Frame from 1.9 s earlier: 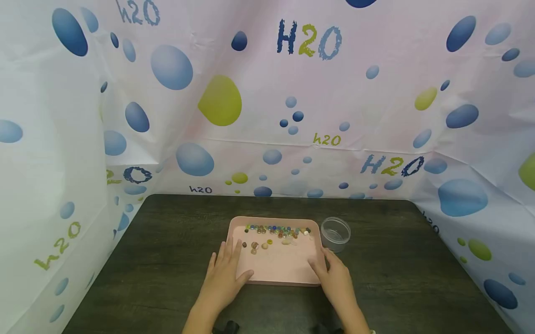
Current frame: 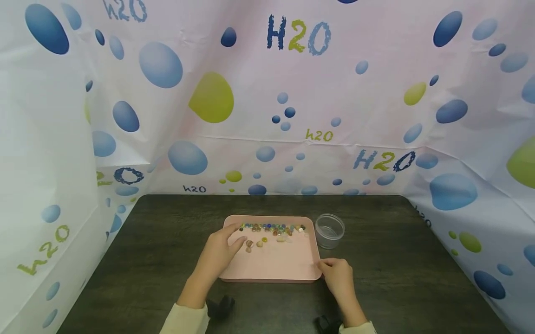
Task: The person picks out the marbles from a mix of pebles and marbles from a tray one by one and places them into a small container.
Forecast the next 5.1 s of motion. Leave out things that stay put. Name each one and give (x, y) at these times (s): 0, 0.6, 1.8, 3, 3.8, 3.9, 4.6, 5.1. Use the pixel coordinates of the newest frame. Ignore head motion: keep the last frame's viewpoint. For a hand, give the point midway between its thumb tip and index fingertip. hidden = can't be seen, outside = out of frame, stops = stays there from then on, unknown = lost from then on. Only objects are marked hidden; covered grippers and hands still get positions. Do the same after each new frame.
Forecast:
small glass marble: hidden hidden hidden hidden (262, 229) (265, 227) (297, 219) (316, 220)
left hand: (243, 232) (249, 216) (256, 227) (259, 229) (263, 230) (266, 226) (298, 218) (318, 219)

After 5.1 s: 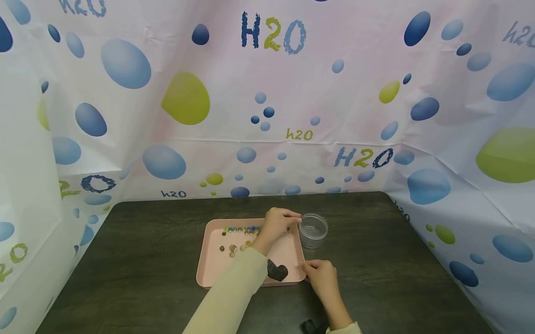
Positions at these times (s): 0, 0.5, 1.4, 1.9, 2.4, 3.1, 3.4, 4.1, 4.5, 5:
small glass marble: (299, 220) (308, 223) (314, 226) (314, 226) (314, 226) (314, 226) (314, 226) (314, 226) hidden hidden
orange glass marble: hidden hidden hidden hidden (260, 233) (263, 234) (265, 226) (296, 216) (308, 219) (308, 220)
left hand: (301, 218) (309, 222) (277, 220) (266, 225) (262, 231) (263, 235) (266, 227) (298, 214) (309, 217) (309, 219)

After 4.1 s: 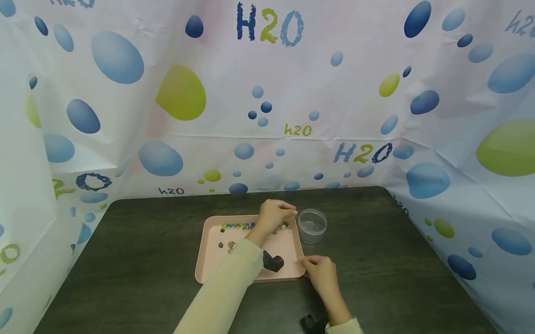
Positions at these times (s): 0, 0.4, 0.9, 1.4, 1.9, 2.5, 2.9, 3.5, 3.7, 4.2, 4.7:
orange glass marble: (295, 212) (307, 215) (307, 216) (312, 221) stops
small glass marble: hidden hidden hidden hidden hidden hidden hidden (263, 231) (263, 231) (269, 224) (295, 215)
left hand: (297, 211) (308, 213) (308, 215) (293, 211) (276, 215) (270, 225) (266, 229) (264, 234) (264, 235) (271, 222) (296, 214)

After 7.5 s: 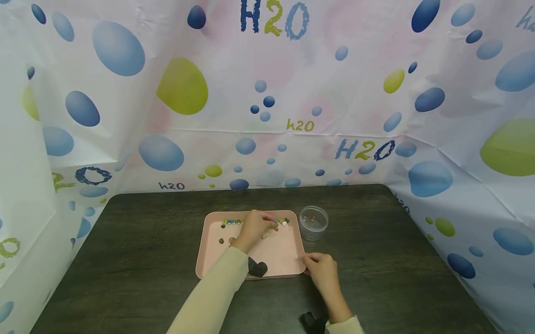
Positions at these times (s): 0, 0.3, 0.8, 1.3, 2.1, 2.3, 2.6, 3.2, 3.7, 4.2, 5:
small glass marble: hidden (274, 227) (275, 227) (279, 216) (304, 211) (306, 212) (308, 214) (309, 214) hidden hidden hidden
left hand: (275, 224) (275, 229) (275, 230) (281, 216) (305, 210) (308, 211) (310, 212) (310, 211) (296, 211) (277, 211) (271, 219)

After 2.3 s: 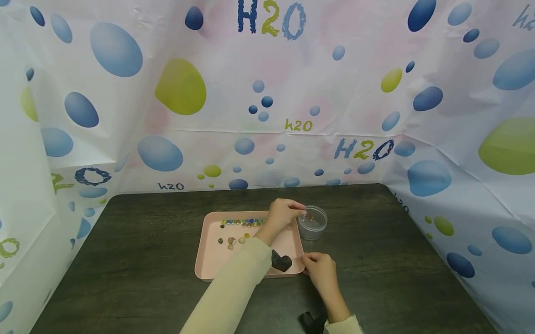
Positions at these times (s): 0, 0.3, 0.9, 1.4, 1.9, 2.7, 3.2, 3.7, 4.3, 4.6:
left hand: (306, 210) (308, 211) (309, 211) (295, 211) (275, 210) (270, 219) (269, 228) stops

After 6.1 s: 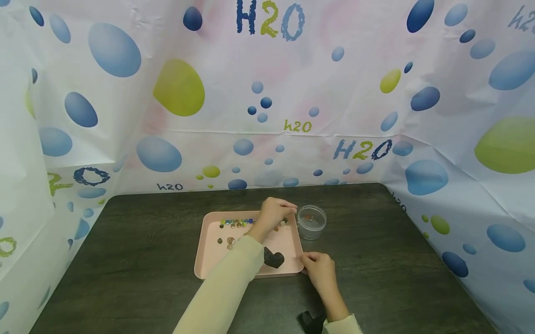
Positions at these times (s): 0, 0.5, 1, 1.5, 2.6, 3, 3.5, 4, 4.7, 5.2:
small glass marble: (295, 210) (305, 209) (312, 208) (313, 209) hidden hidden hidden hidden hidden hidden
left hand: (297, 209) (307, 208) (314, 208) (315, 209) (300, 212) (283, 210) (265, 212) (254, 215) (244, 219) (241, 225)

